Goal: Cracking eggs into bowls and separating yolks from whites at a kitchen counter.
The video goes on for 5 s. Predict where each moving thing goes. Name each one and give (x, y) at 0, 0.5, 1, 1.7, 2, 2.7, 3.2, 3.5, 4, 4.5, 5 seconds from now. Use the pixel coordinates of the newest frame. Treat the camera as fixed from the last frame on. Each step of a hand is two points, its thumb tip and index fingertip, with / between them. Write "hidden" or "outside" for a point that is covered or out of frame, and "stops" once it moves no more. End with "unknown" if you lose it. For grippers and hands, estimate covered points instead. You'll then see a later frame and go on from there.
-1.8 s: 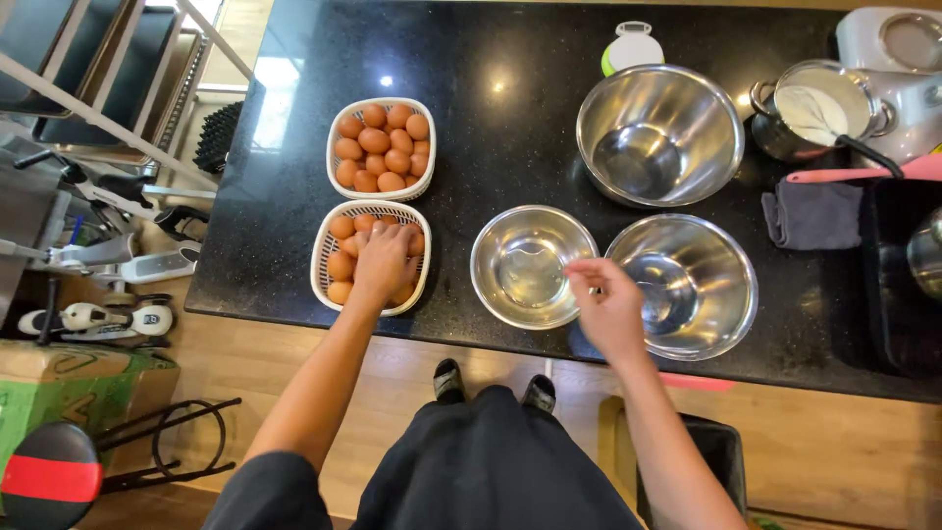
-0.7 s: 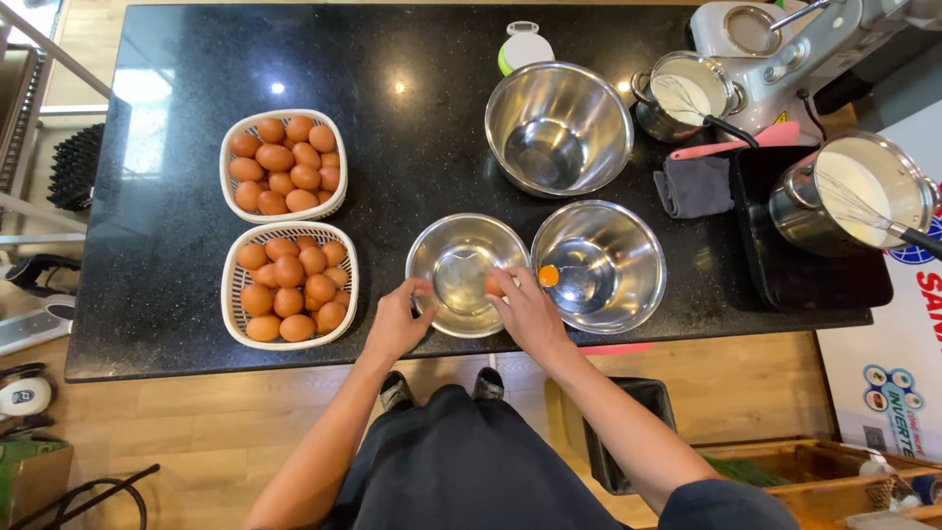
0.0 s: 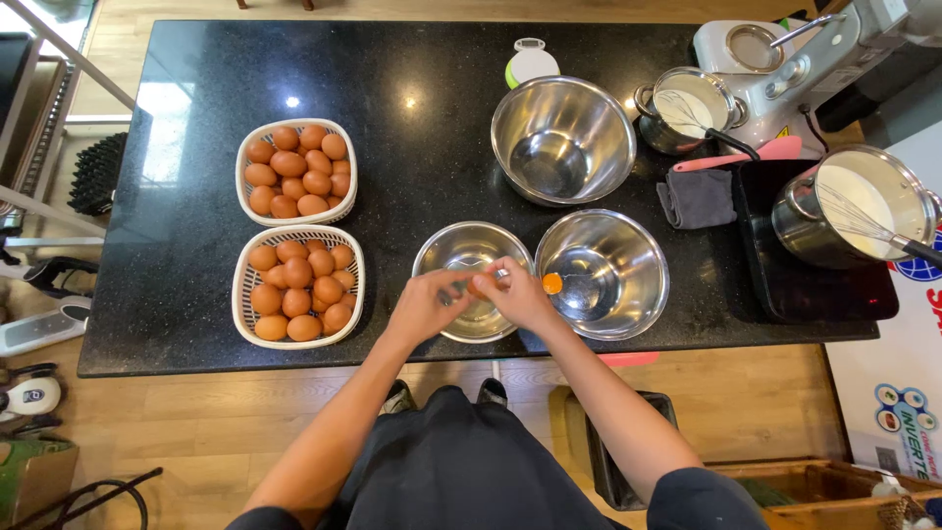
brown egg: (480, 284) (477, 281) (479, 286) (480, 270) (478, 265) (482, 264) (490, 263) (498, 258) (495, 247) (476, 251) (478, 250)
left hand: (471, 300)/(474, 274) (476, 291)/(470, 269) (473, 295)/(471, 274) (466, 281)/(470, 257) (465, 273)/(470, 253) (468, 273)/(476, 249) (474, 267)/(486, 244) (467, 265)/(480, 244) (479, 258)/(484, 235) (464, 257)/(469, 235) (467, 258)/(471, 235)
right hand: (478, 282)/(489, 272) (477, 291)/(482, 273) (481, 294)/(484, 275) (497, 273)/(498, 255) (501, 267)/(502, 246) (508, 271)/(507, 248) (508, 269)/(505, 250) (511, 264)/(508, 247) (507, 258)/(511, 234) (505, 257)/(504, 234) (502, 269)/(508, 245)

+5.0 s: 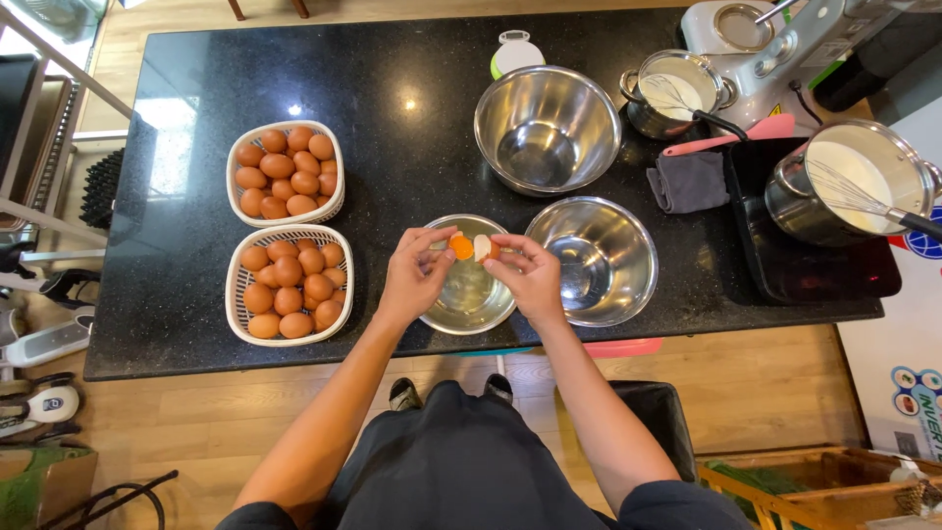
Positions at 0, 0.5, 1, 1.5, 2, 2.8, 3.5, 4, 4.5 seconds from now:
left hand: (452, 254)/(455, 230) (459, 258)/(464, 235) (439, 261)/(441, 243) (451, 268)/(456, 245) (450, 267)/(453, 244) (451, 266)/(450, 243) (450, 270)/(451, 245) stops

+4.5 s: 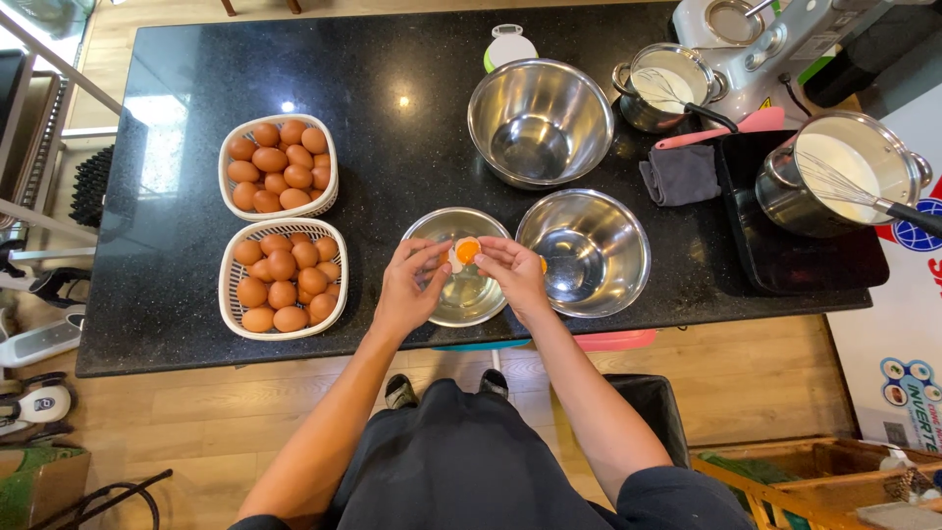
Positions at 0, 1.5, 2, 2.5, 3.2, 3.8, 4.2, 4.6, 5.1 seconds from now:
brown egg: (467, 250) (517, 231) (555, 257) (689, 346) hidden hidden hidden hidden hidden
brown egg: (281, 265) (281, 265) (281, 265) (281, 265) (400, 278) (497, 289) (500, 292) (461, 278) (455, 278)
left hand: (449, 268)/(451, 243) (442, 270)/(441, 248) (538, 253)/(543, 233) (524, 274)/(536, 238) (307, 251)/(286, 245) (423, 302)/(415, 279) (422, 307)/(419, 283) (447, 297)/(451, 269) (448, 286)/(446, 266)
right hand: (478, 257)/(478, 240) (534, 239)/(534, 224) (568, 256)/(570, 246) (700, 354)/(697, 327) (482, 290)/(484, 274) (501, 308)/(496, 276) (508, 310)/(494, 283) (463, 284)/(469, 264) (452, 288)/(458, 267)

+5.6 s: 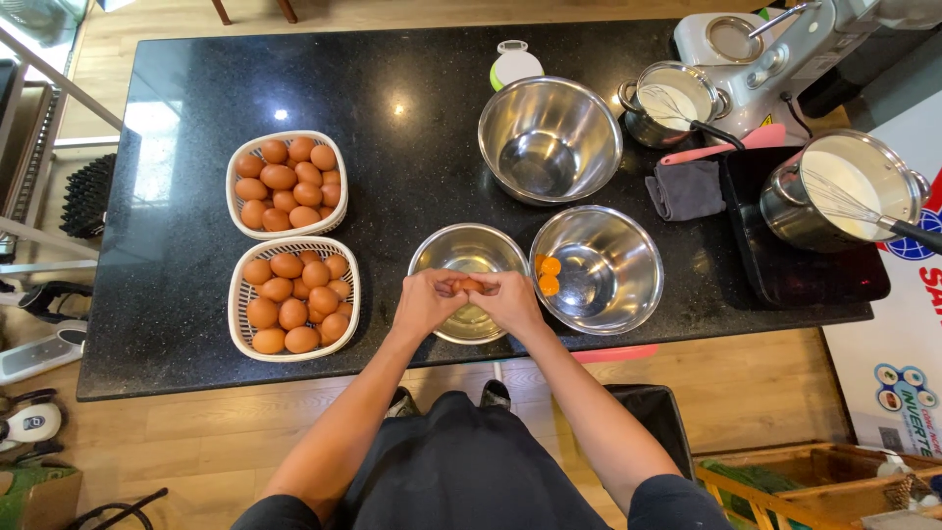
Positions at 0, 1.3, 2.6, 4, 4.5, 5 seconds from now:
brown egg: (467, 286) (478, 264) (456, 266) (467, 265) (452, 265) (449, 266)
left hand: (464, 291)/(464, 273) (446, 268)/(449, 248) (443, 272)/(447, 251) (454, 269)/(459, 252) (440, 266)/(446, 251) (437, 265)/(444, 252)
right hand: (470, 295)/(472, 274) (498, 265)/(488, 251) (497, 255)/(492, 247) (477, 259)/(480, 245) (486, 265)/(488, 251) (484, 262)/(475, 251)

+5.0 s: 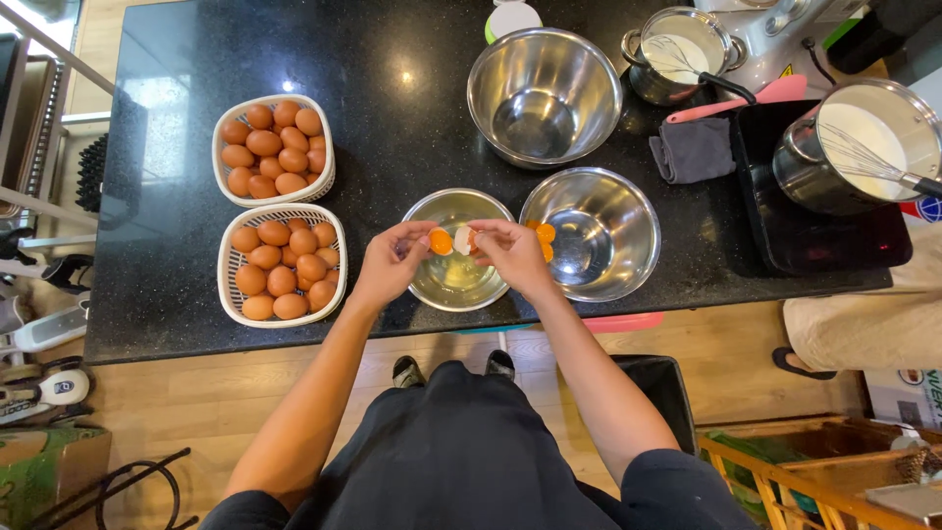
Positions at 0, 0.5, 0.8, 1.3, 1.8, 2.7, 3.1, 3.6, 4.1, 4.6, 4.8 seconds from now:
brown egg: (442, 241) (447, 246) (442, 245) (450, 248) (440, 248) (591, 237) (679, 290) hidden hidden hidden hidden
brown egg: (303, 241) (303, 241) (303, 241) (303, 241) (303, 241) (303, 241) (303, 241) (387, 260) (465, 277) (487, 267) (472, 266)
left hand: (428, 241)/(436, 227) (431, 242)/(441, 231) (427, 241)/(439, 230) (433, 245)/(444, 232) (426, 244)/(438, 232) (583, 216)/(592, 208) (603, 246)/(600, 205) (316, 248)/(285, 237) (451, 281)/(445, 270) (430, 272)/(416, 265) (446, 278)/(436, 252)
right hand: (478, 237)/(469, 225) (472, 241)/(465, 230) (484, 233)/(475, 225) (470, 240)/(462, 231) (486, 236)/(479, 227) (610, 245)/(609, 240) (695, 294)/(679, 283) (690, 308)/(708, 302) (444, 294)/(452, 256) (478, 287)/(474, 252) (458, 271)/(469, 239)

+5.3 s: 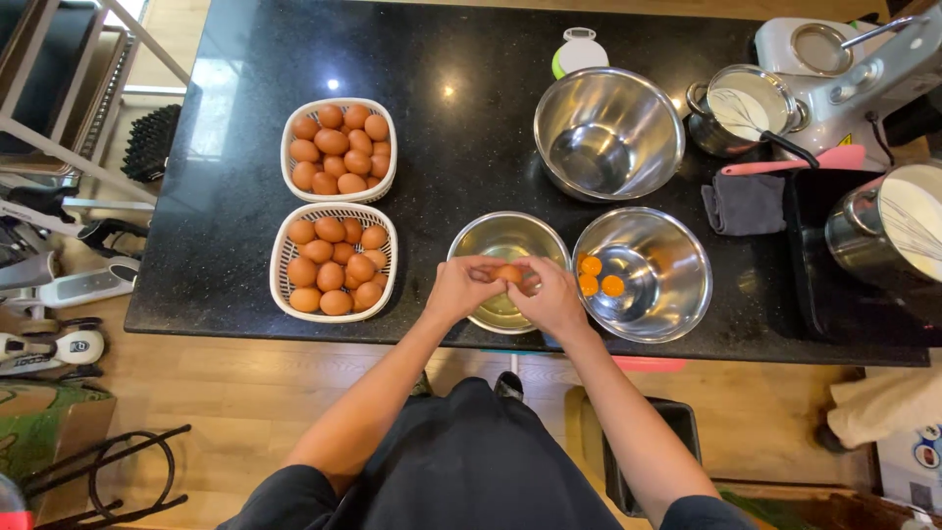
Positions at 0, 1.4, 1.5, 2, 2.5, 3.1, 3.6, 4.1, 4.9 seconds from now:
brown egg: (506, 275) (498, 255) (497, 254) (509, 264) (518, 263) (529, 255) (511, 254) (498, 248) (519, 256)
left hand: (504, 284)/(500, 261) (491, 267)/(491, 241) (490, 266)/(490, 242) (498, 269)/(506, 244) (503, 271)/(513, 247) (512, 254)/(519, 228) (506, 262)/(513, 239) (497, 257)/(506, 234) (492, 236)/(499, 211)
right hand: (507, 284)/(514, 263) (550, 245)/(553, 232) (551, 245)/(549, 238) (535, 251)/(522, 259) (542, 251)/(525, 254) (551, 242)/(535, 246) (536, 238)/(530, 240) (542, 243)/(542, 245) (539, 239)/(526, 243)

